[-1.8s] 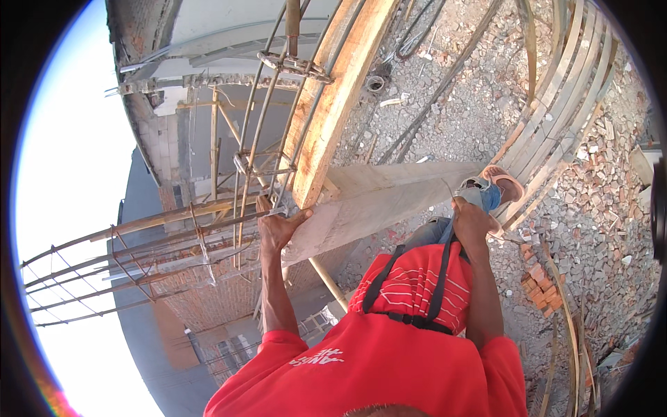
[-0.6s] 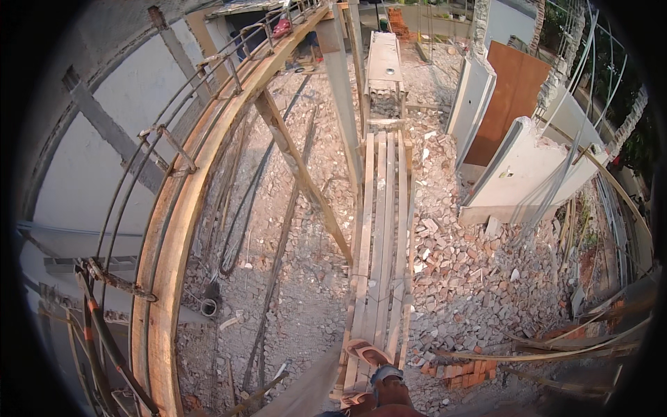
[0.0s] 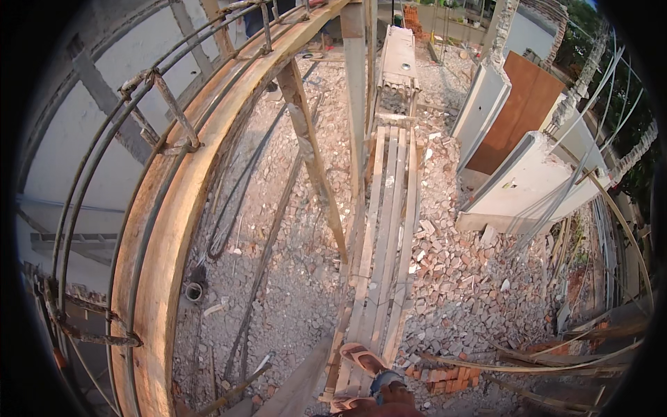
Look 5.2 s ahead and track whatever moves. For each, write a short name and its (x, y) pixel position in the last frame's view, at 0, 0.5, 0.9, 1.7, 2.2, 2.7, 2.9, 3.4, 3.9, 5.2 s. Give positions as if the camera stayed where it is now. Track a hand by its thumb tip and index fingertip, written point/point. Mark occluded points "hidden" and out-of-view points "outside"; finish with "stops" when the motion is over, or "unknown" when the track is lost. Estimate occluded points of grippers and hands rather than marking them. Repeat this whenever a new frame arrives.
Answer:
left hand: (354, 361)/(311, 338) (344, 357)/(304, 334) (329, 367)/(289, 347) unknown
right hand: (377, 402)/(384, 392) (373, 400)/(380, 391) (377, 396)/(381, 390) outside outside outside unknown

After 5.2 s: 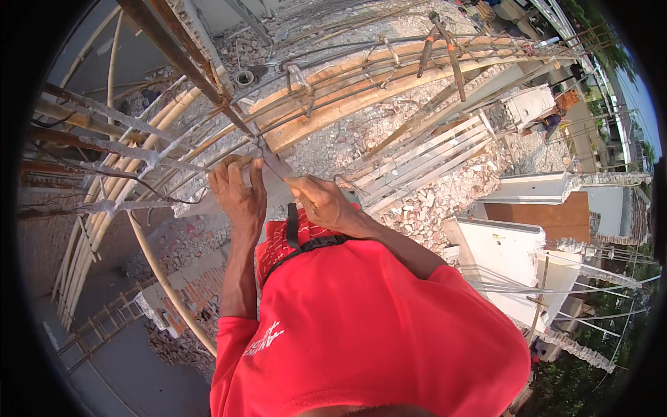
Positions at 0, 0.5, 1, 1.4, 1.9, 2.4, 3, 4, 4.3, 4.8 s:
steel pincers with orange bands: (441, 44) (442, 48) (420, 107) (309, 158) (298, 170) (294, 180) (305, 166) (324, 151) (313, 160) (299, 159)
thin tie wire: (277, 173) (309, 184) (314, 182) (302, 190) (288, 189) (291, 194) (295, 174) hidden hidden hidden
left hand: (260, 158)/(244, 152) (274, 160)/(286, 160) (273, 157)/(291, 155) (273, 161)/(288, 160) (271, 162)/(289, 165) (271, 164)/(285, 174) (270, 147)/(294, 152) (297, 120)/(310, 137) (291, 127)/(298, 152) (291, 128)/(296, 139)
right hand: (296, 194)/(288, 178) (445, 62)/(429, 66) (424, 107)/(398, 82) (314, 170)/(314, 172) (297, 178)/(308, 189) (292, 185)/(293, 195) (325, 187)/(332, 170) (394, 191)/(398, 186) (412, 172)/(397, 180) (337, 198)/(352, 195)

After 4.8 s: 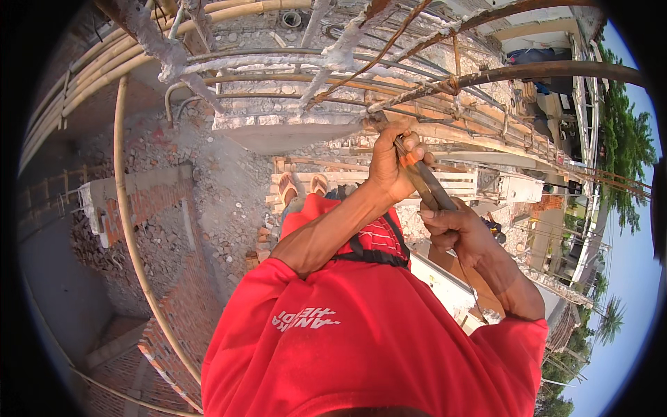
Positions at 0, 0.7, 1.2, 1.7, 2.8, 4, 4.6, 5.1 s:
steel pincers with orange bands: (407, 158) (403, 156) (399, 161) (398, 162) (405, 165) (412, 202) (433, 219) (472, 217)
thin tie wire: hidden (451, 182) (439, 192) (433, 225) (410, 212) hidden (395, 240) (431, 192)
left hand: (400, 119)/(402, 134) (403, 112)/(402, 138) (396, 114)/(392, 138) (393, 112)/(390, 139) (400, 121)/(391, 146) (401, 148)/(396, 172) (430, 194)/(431, 198) (441, 174)/(442, 179)
right hand: (424, 214)/(430, 216) (409, 207)/(436, 177) (481, 220)/(471, 203) (447, 236)/(435, 241) (403, 211)/(402, 201) (426, 233)/(443, 221) (427, 235)/(402, 229) (465, 229)/(452, 217)

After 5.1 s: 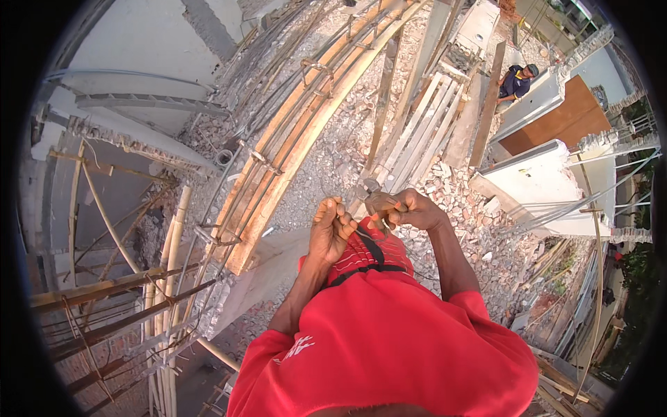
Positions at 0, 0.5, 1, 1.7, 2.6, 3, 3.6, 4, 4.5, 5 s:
steel pincers with orange bands: (379, 203) (302, 39) (317, 104) (317, 104) (317, 104) (317, 104) (317, 104) (317, 104) (317, 104) (326, 100)
thin tie wire: (352, 211) (338, 203) (335, 226) (288, 258) (226, 264) (224, 264) (252, 300) (245, 263) (244, 271) (263, 266)
left hand: (326, 204)/(335, 203) (319, 210)/(327, 206) (298, 236)/(298, 228) (249, 280)/(251, 268) (198, 291)/(199, 279) (214, 294)/(197, 288) (206, 278)/(200, 276) (205, 275)/(199, 274) (209, 296)/(200, 297) (211, 279)/(218, 264)
right hand: (389, 219)/(376, 217) (302, 62)/(304, 53) (334, 137)/(326, 109) (305, 261)/(302, 257) (231, 273)/(217, 264) (230, 275)/(220, 265) (222, 300)/(230, 305) (220, 254)/(220, 257) (253, 288)/(255, 282) (329, 116)/(339, 104)

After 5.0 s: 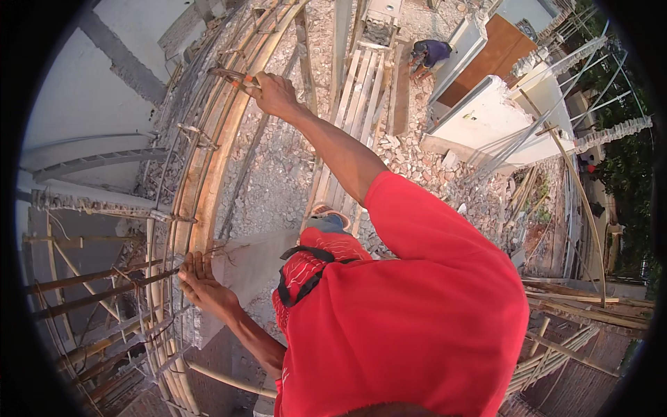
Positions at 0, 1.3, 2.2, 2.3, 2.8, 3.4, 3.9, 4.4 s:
steel pincers with orange bands: (246, 81) (224, 223) (215, 260) (214, 263) (211, 247) (201, 233) (215, 252) (215, 235)
thin tie wire: (227, 248) (246, 266) (248, 277) (249, 276) (276, 243) (269, 213) (229, 223) hidden
left hand: (179, 272)/(185, 260) (203, 275)/(206, 270) (195, 275)/(204, 273) (196, 274)/(204, 271) (181, 243)/(195, 237) (171, 235)/(183, 236) (179, 251)/(197, 257) (179, 234)/(194, 234)
right hand: (252, 94)/(259, 83) (231, 235)/(242, 231) (229, 270)/(241, 263) (229, 274)/(230, 268) (252, 230)/(225, 213) (241, 202)/(198, 202) (250, 249)/(260, 236) (254, 218)/(247, 203)

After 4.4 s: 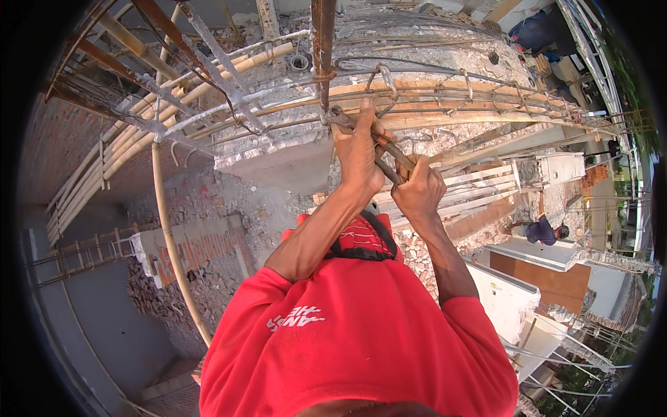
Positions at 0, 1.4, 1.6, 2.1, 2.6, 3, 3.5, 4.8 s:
steel pincers with orange bands: (377, 144) (378, 150) (386, 141) (383, 148) (380, 152) (365, 160) (360, 162) (414, 177)
thin tie wire: hidden (420, 223) (432, 221) (463, 215) hidden hidden hidden (412, 194)
left hand: (364, 103)/(368, 119) (366, 105)/(374, 125) (376, 103)/(381, 125) (376, 118)/(382, 121) (358, 116)/(375, 126) (362, 124)/(373, 133) (347, 124)/(355, 127) (413, 148)/(415, 163)
right hand: (394, 171)/(409, 160) (388, 193)/(393, 196) (405, 174)/(421, 161) (415, 173)/(431, 177) (391, 193)/(423, 193) (391, 198)/(404, 201) (377, 198)/(370, 218) (433, 200)/(410, 190)

